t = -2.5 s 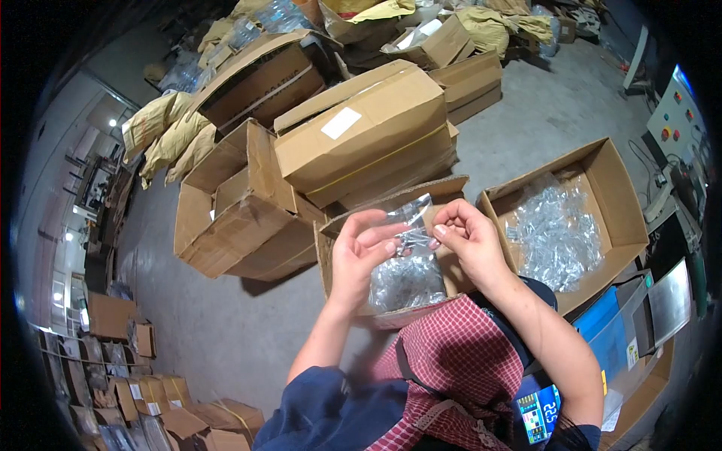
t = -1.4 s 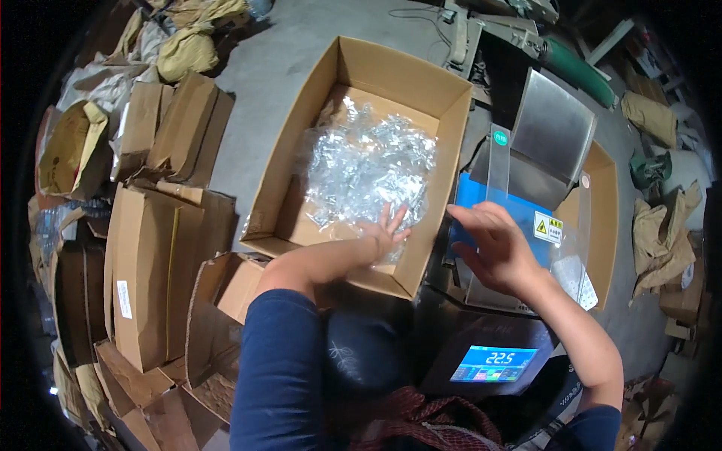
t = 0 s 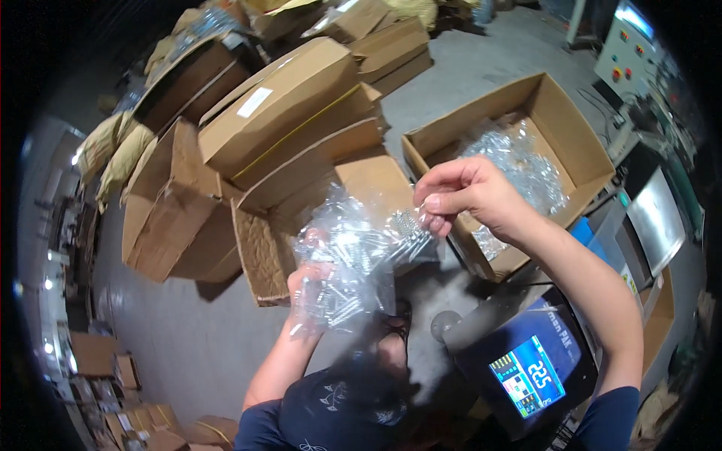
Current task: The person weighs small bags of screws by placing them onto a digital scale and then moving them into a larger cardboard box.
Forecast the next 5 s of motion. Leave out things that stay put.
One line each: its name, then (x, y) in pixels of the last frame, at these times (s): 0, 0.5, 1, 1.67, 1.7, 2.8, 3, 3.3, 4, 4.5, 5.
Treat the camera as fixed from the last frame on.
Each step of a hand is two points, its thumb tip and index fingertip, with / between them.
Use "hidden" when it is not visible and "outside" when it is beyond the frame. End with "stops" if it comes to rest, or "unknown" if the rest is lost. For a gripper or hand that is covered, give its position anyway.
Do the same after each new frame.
bunch of clear screw bags: (342, 288) (325, 301) (305, 302) (314, 302) (316, 301) (322, 297) (316, 298) (317, 299) (305, 294) (298, 293) (309, 284)
small clear bag of screws: hidden hidden hidden hidden hidden (312, 251) (313, 191) hidden hidden hidden hidden
left hand: (321, 271)/(329, 229) (303, 302)/(296, 276) (278, 303)/(273, 277) (294, 303)/(279, 281) (296, 301)/(280, 280) (299, 295)/(289, 254) (294, 292)/(282, 248) (290, 287)/(277, 250) (279, 287)/(269, 256) (276, 285)/(269, 254) (290, 280)/(280, 247)
right hand: (433, 200)/(423, 200) (347, 205)/(339, 189) (321, 185)/(322, 191) (325, 231)/(318, 210) (328, 240)/(323, 225) (327, 231)/(327, 228) (332, 208)/(332, 197) (329, 249)/(332, 251) (336, 216)/(335, 193) (309, 305)/(315, 259) (327, 252)/(331, 250)

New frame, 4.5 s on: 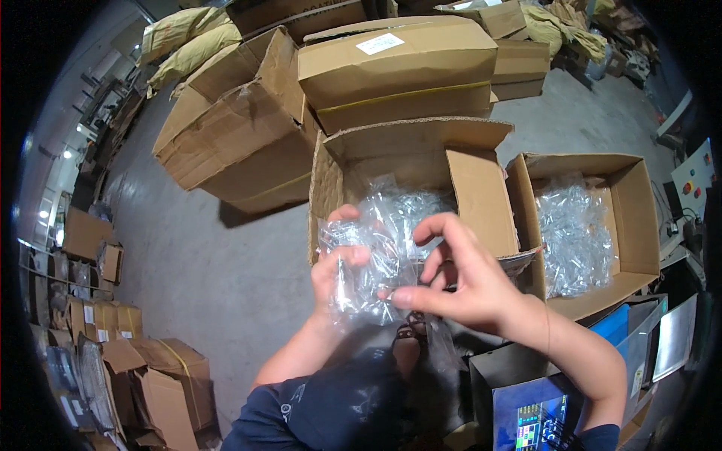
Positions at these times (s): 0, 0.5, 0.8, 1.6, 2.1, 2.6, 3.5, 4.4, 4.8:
bunch of clear screw bags: (367, 268) (383, 264) (380, 259) (352, 273) (325, 241) (380, 231) (402, 218) (379, 225) (372, 227)
small clear bag of screws: hidden hidden hidden hidden hidden hidden (427, 215) (414, 210) (461, 184)
left hand: (359, 255)/(358, 212) (379, 256)/(372, 210) (372, 252)/(364, 211) (349, 251)/(355, 208) (308, 222)/(323, 189) (373, 210)/(367, 182) (364, 206)/(418, 170) (353, 242)/(403, 166) (380, 220)/(408, 185)
right hand: (401, 296)/(417, 242) (441, 242)/(443, 241) (471, 198)/(465, 198) (394, 318)/(402, 320) (438, 249)/(429, 252) (400, 299)/(407, 249) (456, 220)/(455, 211) (458, 210)/(442, 191) (482, 193)/(476, 181)

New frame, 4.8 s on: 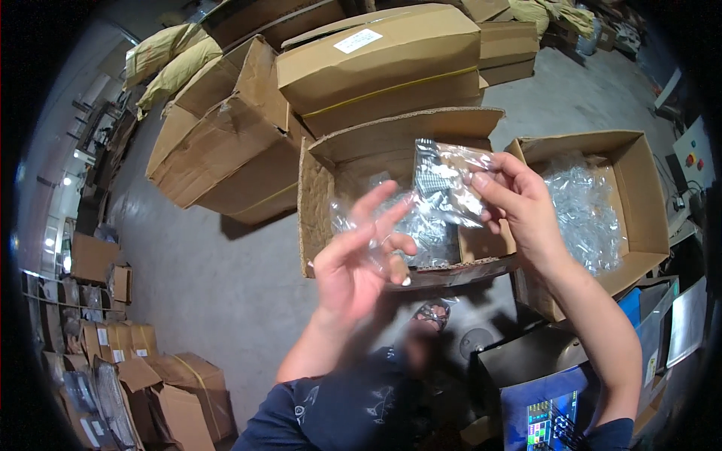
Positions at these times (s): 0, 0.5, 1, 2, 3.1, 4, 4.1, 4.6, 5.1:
bunch of clear screw bags: (359, 235) (423, 232) hidden hidden hidden hidden hidden hidden hidden
small clear bag of screws: hidden hidden hidden (441, 376) (423, 203) (428, 220) (426, 220) hidden hidden
left hand: (364, 227)/(394, 186) (406, 257)/(392, 192) (440, 334)/(457, 309) (439, 373)/(437, 370) (373, 193)/(394, 200) (404, 221)/(404, 201) (404, 224)/(403, 203) (500, 195)/(523, 159) (544, 238)/(568, 193)
right hand: (472, 188)/(466, 175) (445, 231)/(444, 215) (460, 206)/(445, 198) (451, 218)/(439, 208) (468, 183)/(446, 214) (456, 215)/(444, 210) (457, 214)/(444, 208) (582, 83)/(565, 64) unknown

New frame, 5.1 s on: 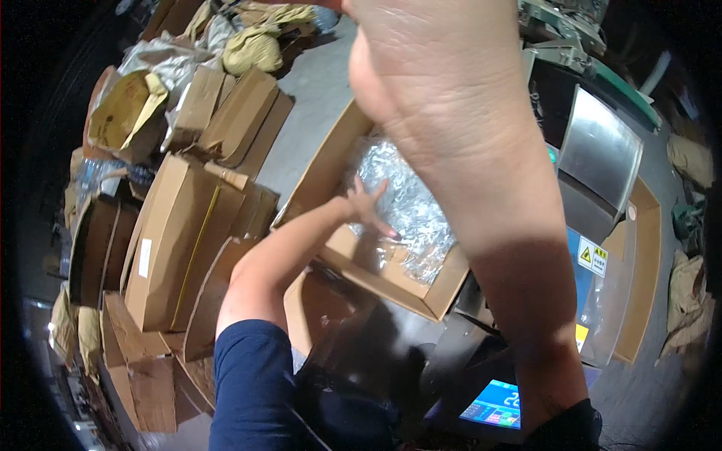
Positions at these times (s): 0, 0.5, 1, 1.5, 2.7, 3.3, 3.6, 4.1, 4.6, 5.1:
bunch of clear screw bags: (389, 214) (399, 208) (259, 242) (232, 337) (210, 416) (244, 380) (252, 385) (268, 389) (279, 399) (283, 402)
small clear bag of screws: hidden hidden hidden hidden hidden hidden hidden (212, 334) (184, 349) hidden
left hand: (393, 242)/(384, 180) (402, 226)/(405, 210) (271, 265)/(270, 241) (248, 350)/(249, 332) (222, 427)/(217, 390) (259, 393)/(261, 371) (272, 401)/(267, 384) (283, 401)/(274, 383) (290, 416)/(281, 395) (293, 414)/(293, 397)
right hand: outside outside (222, 71)/(195, 80) (224, 302)/(219, 293) (241, 311)/(254, 309) (218, 321)/(224, 329) (228, 337)/(226, 339) (223, 318)/(231, 326) (221, 359)/(204, 336) (229, 350)/(227, 337)

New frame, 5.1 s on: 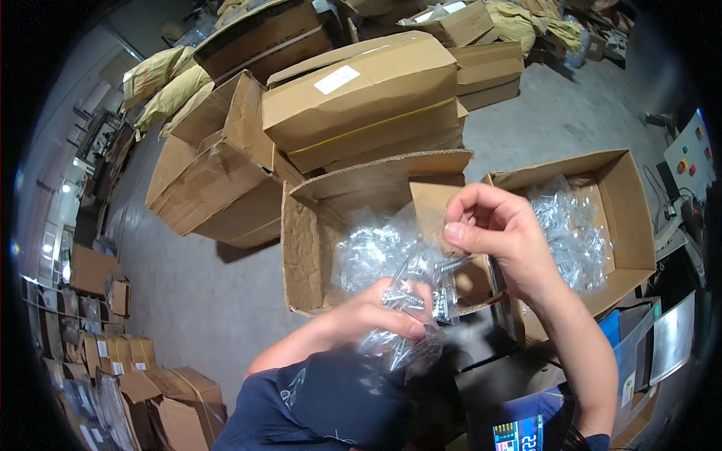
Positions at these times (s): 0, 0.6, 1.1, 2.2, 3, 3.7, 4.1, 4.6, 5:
bunch of clear screw bags: (408, 316) (413, 316) (411, 321) (404, 323) (365, 274) (384, 284) (387, 283) (379, 291) (371, 287)
small clear bag of screws: hidden (423, 285) (412, 213) hidden hidden hidden hidden hidden hidden
small clear bag of screws: hidden hidden hidden hidden hidden (432, 242) (431, 244) (444, 250) (458, 266)
left hand: (419, 335)/(423, 319) (434, 319)/(446, 289) (432, 323)/(420, 310) (415, 319)/(429, 302) (354, 242)/(372, 236) (395, 246)/(406, 241) (397, 250)/(401, 246) (389, 263)/(404, 242) (355, 270)/(399, 207)
right hand: (449, 235)/(452, 224) (424, 267)/(433, 270) (449, 238)/(434, 190) (455, 231)/(438, 208) (436, 267)/(421, 217) (455, 222)/(438, 220) (471, 216)/(439, 213) (458, 225)/(440, 221) (425, 272)/(427, 254)

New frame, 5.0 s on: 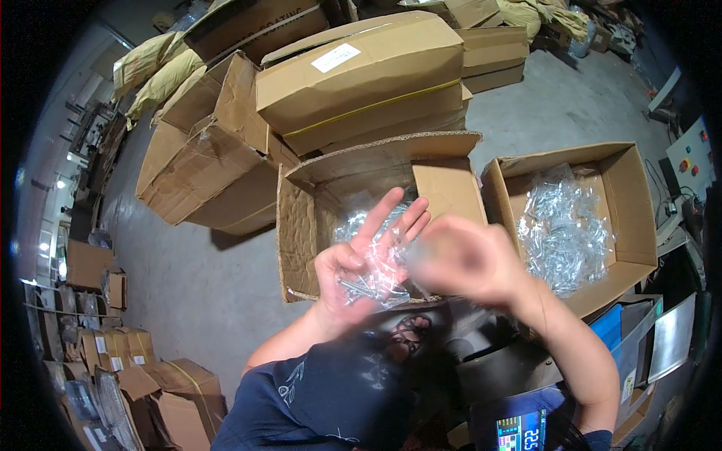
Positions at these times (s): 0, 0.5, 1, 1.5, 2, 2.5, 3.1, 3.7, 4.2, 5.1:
small clear bag of screws: (464, 255) (480, 275) (511, 261) (506, 237) (629, 414) (595, 444) hidden hidden hidden hidden
small clear bag of screws: hidden (423, 239) (470, 219) (456, 206) (577, 339) (590, 392) stops
white paper sheet: hidden hidden hidden hidden hidden hidden (599, 421) hidden outside outside
left hand: (355, 262)/(402, 192) (349, 250)/(396, 193) (327, 204)/(396, 197) (465, 191)/(468, 169) (614, 328)/(625, 322) (597, 399)/(615, 409) (579, 421)/(608, 408) outside outside (587, 398)/(616, 396)
right hand: (431, 264)/(432, 244) (454, 221)/(435, 220) (504, 187)/(480, 196) (516, 154)/(491, 163) (674, 301)/(658, 310) outside (580, 430)/(592, 423) unknown

